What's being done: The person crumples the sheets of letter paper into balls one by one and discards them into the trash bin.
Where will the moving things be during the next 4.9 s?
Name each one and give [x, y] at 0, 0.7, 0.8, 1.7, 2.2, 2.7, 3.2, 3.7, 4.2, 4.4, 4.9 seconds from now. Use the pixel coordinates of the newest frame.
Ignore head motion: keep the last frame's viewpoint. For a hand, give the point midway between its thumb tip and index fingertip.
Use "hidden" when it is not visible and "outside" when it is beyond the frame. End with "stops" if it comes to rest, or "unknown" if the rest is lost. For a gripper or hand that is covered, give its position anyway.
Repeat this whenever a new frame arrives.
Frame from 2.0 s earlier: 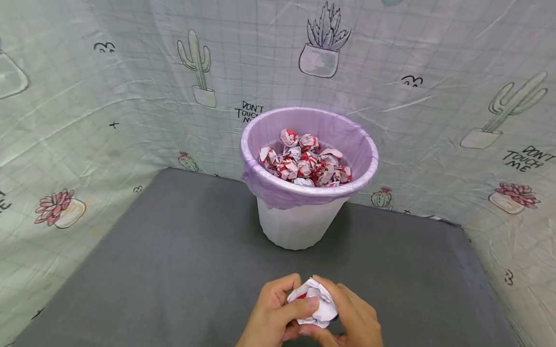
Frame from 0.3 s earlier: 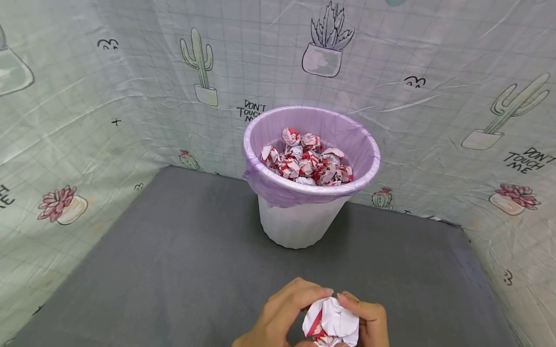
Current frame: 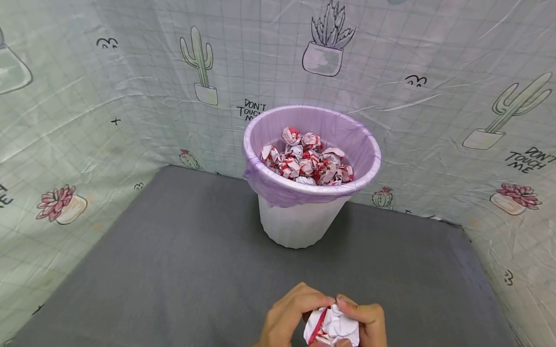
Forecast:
crumpled white and red paper ball: [332, 326] [342, 323] [335, 312] [321, 299] [316, 292] [328, 298] [340, 307] [333, 303] [332, 306] [333, 294] [333, 292]
left hand: [333, 318] [331, 318] [330, 317] [327, 304] [313, 284] [321, 302] [328, 321] [329, 313] [325, 311] [326, 302] [320, 292]

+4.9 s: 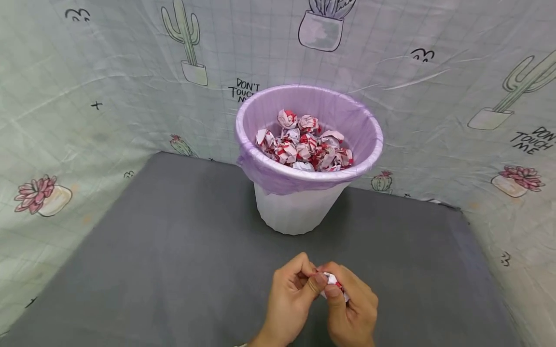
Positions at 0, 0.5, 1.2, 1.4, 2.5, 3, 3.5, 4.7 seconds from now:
crumpled white and red paper ball: [333, 286] [310, 279] [315, 285] [318, 269] [331, 284] [341, 284] [336, 283] [353, 300]
left hand: [319, 285] [297, 269] [304, 279] [312, 273] [315, 286] [331, 297] [328, 292] [337, 295]
right hand: [327, 280] [316, 272] [312, 275] [319, 264] [326, 279] [342, 276] [335, 274] [341, 291]

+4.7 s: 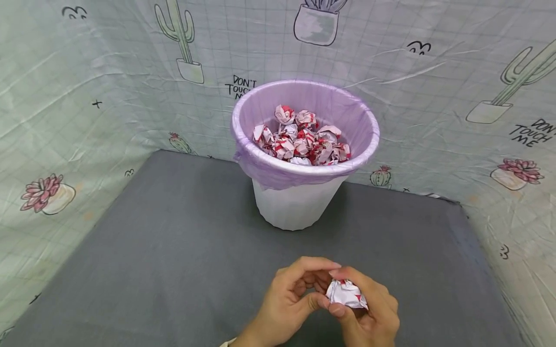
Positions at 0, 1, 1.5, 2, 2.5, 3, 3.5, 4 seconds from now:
crumpled white and red paper ball: [346, 294] [331, 298] [341, 300] [330, 282] [368, 284] [404, 242] [397, 166] hidden
left hand: [331, 289] [325, 296] [331, 304] [321, 282] [239, 176] [245, 125] [249, 134] unknown
right hand: [334, 285] [336, 290] [343, 287] [334, 274] [370, 274] [405, 232] [395, 161] unknown

